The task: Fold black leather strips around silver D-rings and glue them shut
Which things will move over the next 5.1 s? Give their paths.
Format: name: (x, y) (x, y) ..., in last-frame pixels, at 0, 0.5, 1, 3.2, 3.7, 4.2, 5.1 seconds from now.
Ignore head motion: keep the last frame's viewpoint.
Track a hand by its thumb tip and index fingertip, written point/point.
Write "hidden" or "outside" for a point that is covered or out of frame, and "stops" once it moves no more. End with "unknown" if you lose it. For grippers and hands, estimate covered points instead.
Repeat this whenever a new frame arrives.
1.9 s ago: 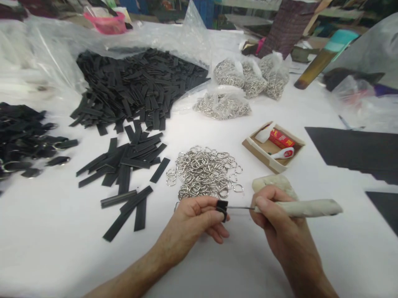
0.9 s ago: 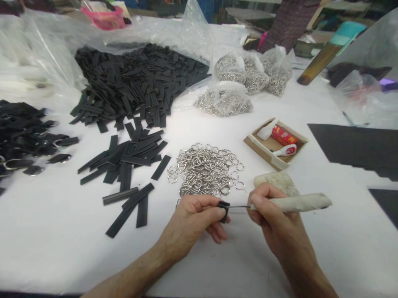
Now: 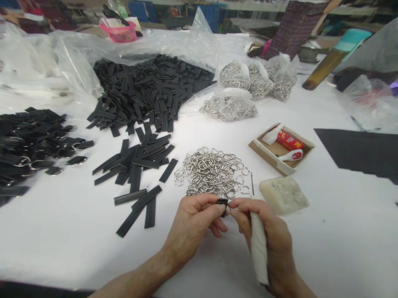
awl with white wrapped handle: (257, 236) (258, 234) (263, 229) hidden (231, 200) (258, 241) (236, 201)
folded black leather strip with D-ring: (222, 205) (228, 207) (229, 211) hidden hidden hidden hidden
black leather strip: (147, 197) (147, 197) (147, 197) (146, 202) (164, 188) (185, 173) (210, 181)
left hand: (226, 206)/(230, 212) (227, 211)/(233, 211) (233, 213)/(235, 219) (132, 215)/(142, 207) unknown
right hand: (236, 212)/(237, 212) (237, 214)/(241, 219) (239, 211)/(246, 216) unknown

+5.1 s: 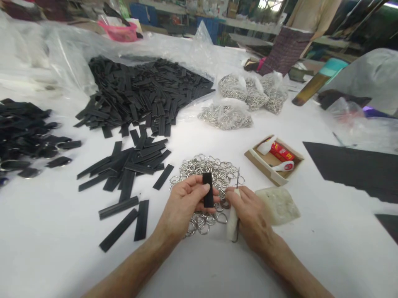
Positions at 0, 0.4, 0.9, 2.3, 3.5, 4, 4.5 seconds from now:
awl with white wrapped handle: (234, 212) (251, 207) (260, 211) (239, 231) (254, 224) stops
black leather strip: (208, 190) (213, 197) (223, 216) (218, 202) (225, 200) (224, 200) (225, 203)
silver D-ring: hidden (229, 198) (234, 203) (217, 197) hidden hidden hidden
left hand: (213, 184)/(213, 186) (218, 195)/(222, 193) (226, 214)/(233, 222) (223, 201)/(228, 197) (231, 207)/(232, 203) (227, 204)/(229, 208) (228, 207)/(234, 208)
right hand: (232, 197)/(226, 205) (234, 196)/(237, 198) (240, 198)/(243, 201) (231, 219)/(221, 231) (232, 207)/(237, 208) (231, 205)/(236, 207) (234, 207)/(241, 209)

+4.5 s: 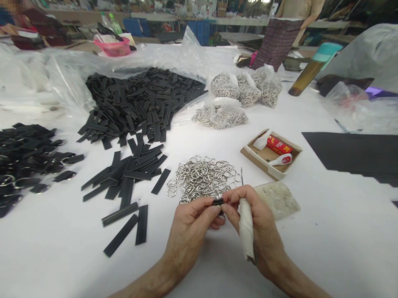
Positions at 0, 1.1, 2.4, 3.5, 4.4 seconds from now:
awl with white wrapped handle: (246, 221) (243, 218) (244, 215) (344, 207) (344, 207)
black leather strip: (218, 203) (218, 202) (219, 201) (214, 205) (223, 210)
left hand: (221, 206)/(227, 207) (223, 205)/(230, 208) (225, 206)/(231, 208) (221, 202)/(223, 211) (228, 211)/(228, 219)
right hand: (226, 206)/(231, 207) (225, 205)/(231, 207) (226, 202)/(233, 205) (314, 185)/(302, 190) (303, 189)/(310, 211)

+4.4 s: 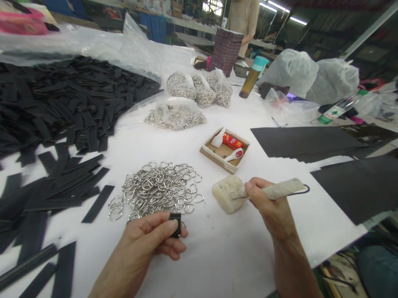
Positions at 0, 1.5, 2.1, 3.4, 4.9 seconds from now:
awl with white wrapped handle: (274, 191) (242, 210) (237, 211) hidden (194, 258)
black leather strip: (175, 224) (181, 230) (185, 232) (175, 230) hidden
black leather strip: (26, 268) (26, 268) (26, 268) (26, 268) (43, 269)
left hand: (181, 223)/(181, 233) (185, 232)/(191, 240) (186, 235)/(193, 244) (180, 230)/(184, 241) outside/(34, 278)
right hand: (246, 183)/(254, 201) (216, 206)/(216, 220) (209, 213)/(213, 226) unknown

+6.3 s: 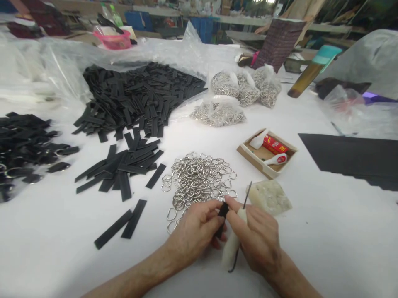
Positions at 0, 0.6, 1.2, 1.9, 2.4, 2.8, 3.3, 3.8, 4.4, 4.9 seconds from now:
awl with white wrapped handle: (236, 232) (230, 240) (238, 246) (248, 230) (249, 227) (248, 225) (247, 229) (248, 224) (247, 224) (290, 237)
black leather strip: (222, 217) (213, 203) (213, 214) (219, 208) (219, 209) (220, 209) (221, 209) (220, 209) (220, 209) (216, 213)
silver D-ring: (223, 201) (212, 200) (212, 215) hidden hidden hidden hidden hidden hidden hidden
left hand: (226, 219)/(233, 217) (215, 205)/(222, 197) (216, 204)/(213, 213) (223, 216)/(229, 219) (223, 213)/(229, 217) (223, 212)/(230, 219) (224, 213)/(229, 219) (226, 214)/(233, 212) (224, 212)/(232, 218) (221, 210)/(224, 220)
right hand: (235, 216)/(226, 217) (227, 223)/(219, 235) (227, 233)/(223, 249) (228, 213)/(234, 213) (228, 210)/(232, 209) (229, 209)/(234, 210) (229, 214)/(235, 214) (228, 210)/(236, 212) (227, 211)/(234, 214) (257, 218)/(255, 205)

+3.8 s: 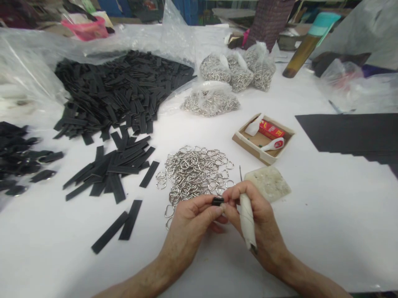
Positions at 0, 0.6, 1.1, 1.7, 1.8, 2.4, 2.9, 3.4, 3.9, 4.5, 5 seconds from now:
awl with white wrapped handle: (246, 215) (245, 215) (290, 225) (367, 196) (352, 190) (307, 183) (347, 190) (297, 204) (285, 203) (307, 188) (309, 203)
black leather strip: (218, 202) (217, 201) (213, 206) (216, 206) (216, 206) (217, 207) (219, 208) (222, 210) (224, 214) (221, 218) (218, 217)
left hand: (223, 206)/(231, 204) (221, 205)/(230, 210) (218, 203)/(222, 213) (221, 203)/(224, 214) (221, 204)/(224, 216) (222, 205)/(225, 217) (223, 206)/(228, 218) (226, 211)/(233, 221) (227, 216)/(233, 226) (225, 220)/(231, 234) (223, 216)/(226, 231)
right hand: (224, 203)/(233, 204) (224, 204)/(231, 206) (255, 208)/(252, 195) (317, 171)/(305, 192) (308, 171)/(304, 194) (280, 172)/(293, 194) (304, 175)/(295, 193) (263, 196)/(257, 210) (252, 196)/(250, 211) (279, 178)/(276, 196) (273, 189)/(266, 201)

